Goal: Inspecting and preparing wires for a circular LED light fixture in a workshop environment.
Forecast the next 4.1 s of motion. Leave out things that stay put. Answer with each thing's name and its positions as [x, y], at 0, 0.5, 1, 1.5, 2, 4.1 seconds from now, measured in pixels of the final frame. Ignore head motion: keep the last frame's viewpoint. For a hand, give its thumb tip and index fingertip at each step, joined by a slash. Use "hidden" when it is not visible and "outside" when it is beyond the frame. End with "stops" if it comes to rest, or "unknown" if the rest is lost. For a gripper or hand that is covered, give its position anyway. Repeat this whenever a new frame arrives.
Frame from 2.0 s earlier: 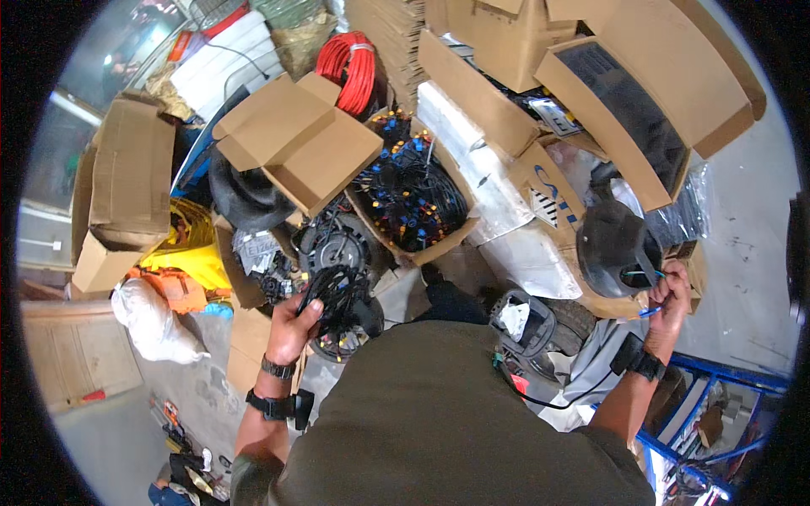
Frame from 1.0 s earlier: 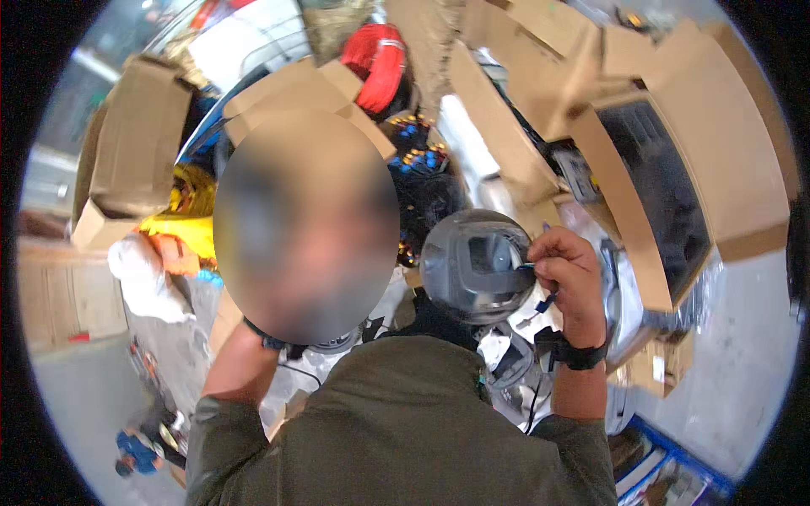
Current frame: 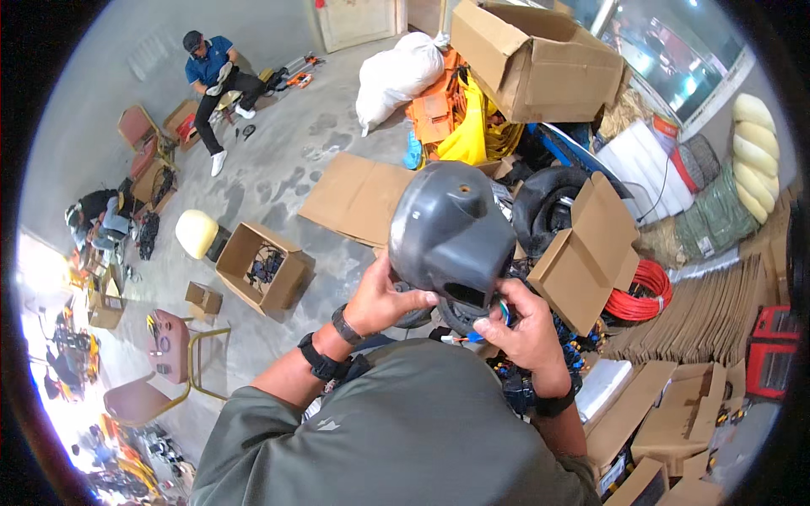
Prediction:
round black LED headlight with wires: [451, 237] [528, 242] [448, 257] [429, 264] [450, 247] [429, 229]
left hand: [438, 301]/[422, 239] [451, 290]/[422, 209] [394, 223]/[408, 230] [392, 240]/[408, 252] [391, 239]/[399, 237] [401, 251]/[379, 214]
right hand: [484, 318]/[488, 285] [556, 284]/[552, 262] [498, 302]/[492, 282] [464, 328]/[470, 296] [472, 314]/[487, 294] [500, 308]/[500, 292]

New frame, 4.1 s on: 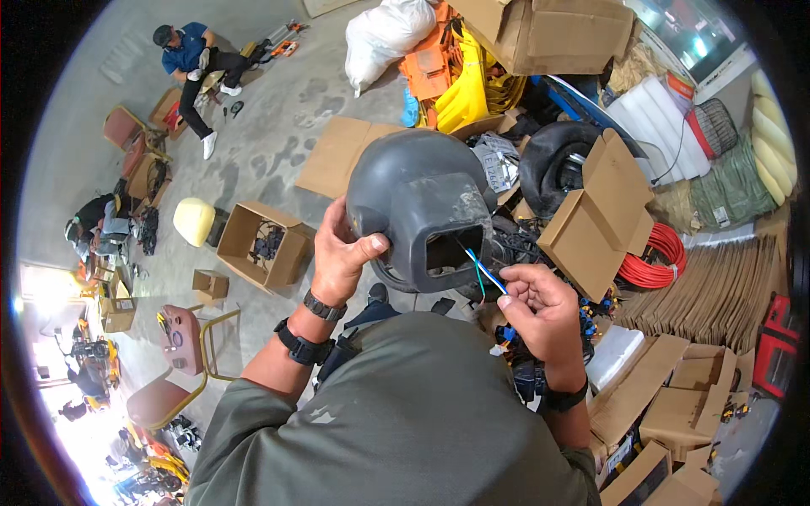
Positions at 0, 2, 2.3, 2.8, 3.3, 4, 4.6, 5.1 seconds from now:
round black LED headlight with wires: [420, 210] [394, 201] [392, 204] [389, 208] [402, 222] [421, 227] [426, 234] [430, 238]
left hand: [387, 240]/[365, 193] [354, 222]/[342, 202] [354, 224]/[342, 204] [352, 230]/[335, 208] [372, 240]/[348, 211] [389, 254]/[369, 214] [392, 257]/[371, 217] [378, 252]/[384, 225]
right hand: [504, 297]/[504, 278] [504, 296]/[508, 265] [513, 290]/[509, 269] [521, 291]/[513, 265] [496, 299]/[506, 255] [487, 282]/[487, 275] [482, 283]/[483, 277] [476, 296]/[476, 289]

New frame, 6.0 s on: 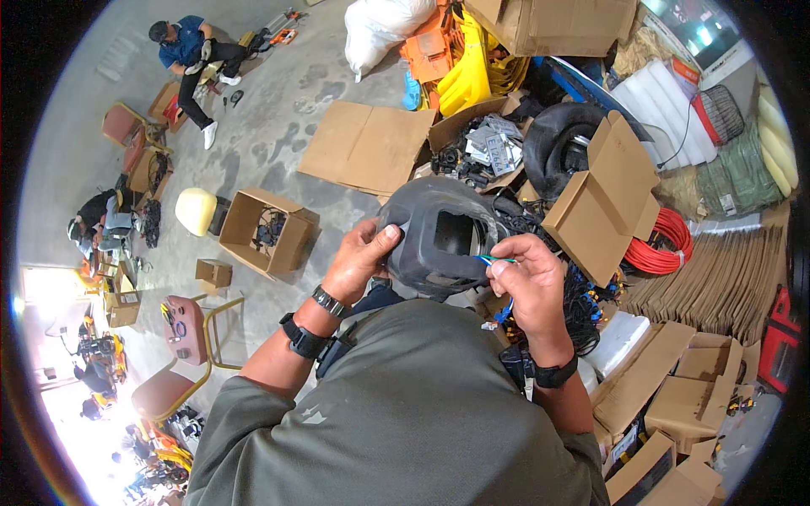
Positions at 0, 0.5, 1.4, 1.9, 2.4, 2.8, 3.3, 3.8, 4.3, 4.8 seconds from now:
round black LED headlight with wires: [439, 235] [447, 239] [440, 243] [429, 238] [431, 250] [437, 245] [457, 220] [448, 226] [432, 230] [420, 237]
left hand: [396, 226]/[400, 224] [395, 232]/[385, 214] [417, 265]/[390, 211] [416, 253]/[396, 200] [426, 258]/[413, 210] [429, 262]/[419, 210] [436, 263]/[448, 246] [444, 273]/[445, 263] [439, 264]/[439, 263] [446, 282]/[441, 274]
right hand: [496, 266]/[496, 251] [505, 251]/[507, 235] [501, 256]/[497, 233] [483, 272]/[470, 254] [475, 259]/[470, 251] [460, 282]/[457, 265] [464, 266]/[466, 248] [461, 272]/[459, 252] [467, 268]/[462, 249] [457, 266]/[462, 256]

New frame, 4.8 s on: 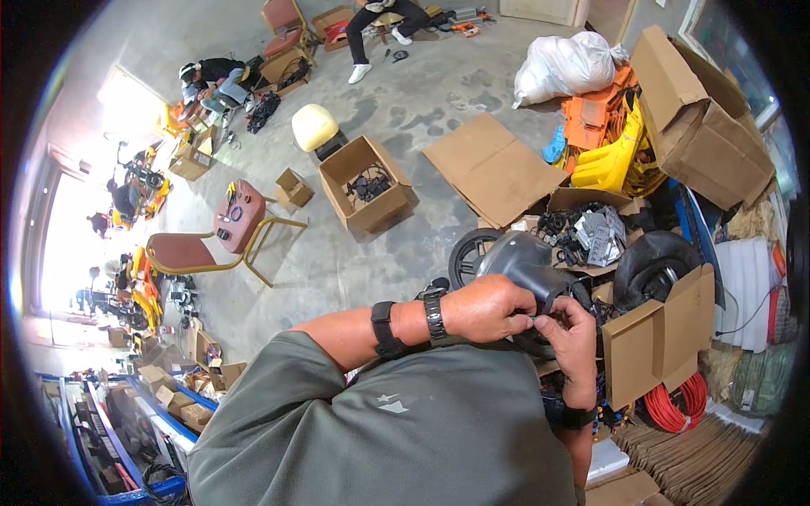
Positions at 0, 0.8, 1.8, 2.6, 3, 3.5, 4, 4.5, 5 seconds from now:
round black LED headlight with wires: [528, 276] [533, 291] [517, 287] [530, 266] [534, 292] [528, 282] [530, 284] [531, 284] [523, 275]
left hand: [529, 325]/[527, 316] [526, 297]/[532, 296] [525, 274]/[529, 275] [538, 288]/[547, 285] [548, 271]/[559, 245] [539, 292]/[542, 288] [538, 278]/[535, 281] [533, 263]/[531, 268] [530, 269]/[525, 268]
right hand: [540, 317]/[547, 312] [550, 314]/[554, 321] [542, 311]/[549, 307] [528, 302]/[526, 281] [541, 298]/[545, 288] [552, 292]/[557, 287] [558, 294]/[561, 289] [569, 294]/[568, 287] [582, 300]/[584, 294]

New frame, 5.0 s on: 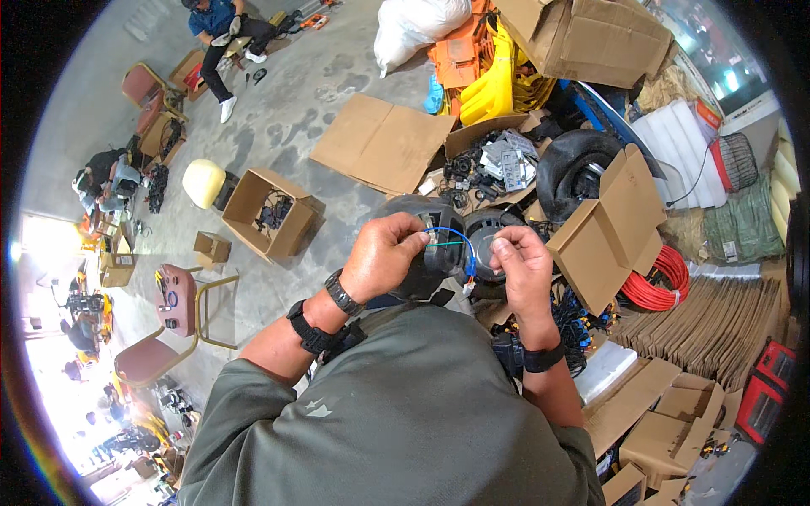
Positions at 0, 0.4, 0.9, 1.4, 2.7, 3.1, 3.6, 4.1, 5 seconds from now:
round black LED headlight with wires: [423, 245] [424, 247] [424, 247] [416, 240] [426, 249] [425, 245] [420, 239] [460, 261] [520, 319]
left hand: [426, 237]/[421, 237] [429, 239]/[425, 238] [427, 257]/[425, 250] [413, 249]/[411, 247] [414, 264]/[412, 260] [415, 264]/[414, 255] [403, 256]/[400, 252] [422, 242]/[424, 240] [508, 277]/[507, 275]
right hand: [494, 243]/[494, 236] [470, 257]/[477, 221] [497, 253]/[496, 239] [520, 265]/[516, 247] [542, 260]/[544, 250] [550, 261]/[545, 252] [522, 275]/[526, 258] [528, 282]/[519, 278] [562, 358]/[561, 355]

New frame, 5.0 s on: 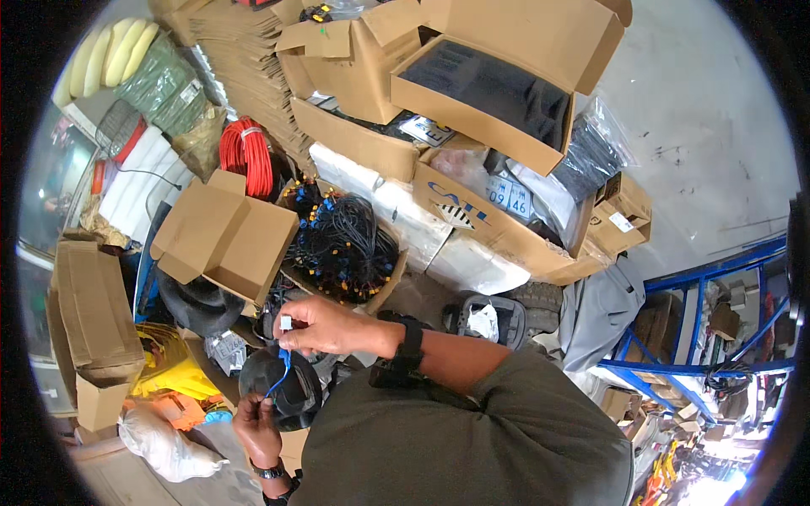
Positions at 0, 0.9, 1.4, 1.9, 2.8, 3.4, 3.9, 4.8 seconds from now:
round black LED headlight with wires: [281, 387] [301, 386] [339, 246] [346, 255] [378, 222] [377, 225] [385, 223] [371, 227]
left hand: [265, 399]/[263, 402] [283, 390]/[281, 391] [309, 275]/[311, 269] [318, 276]/[318, 272] [356, 227]/[356, 224] [354, 227]/[355, 224] [363, 226]/[362, 223] [371, 239]/[367, 236]
right hand: [282, 341]/[283, 339] [327, 346]/[328, 339] [383, 239]/[380, 232] [408, 247]/[406, 237] [525, 216]/[523, 210] [526, 233]/[539, 212] [534, 231]/[554, 205] [579, 157]/[571, 150]

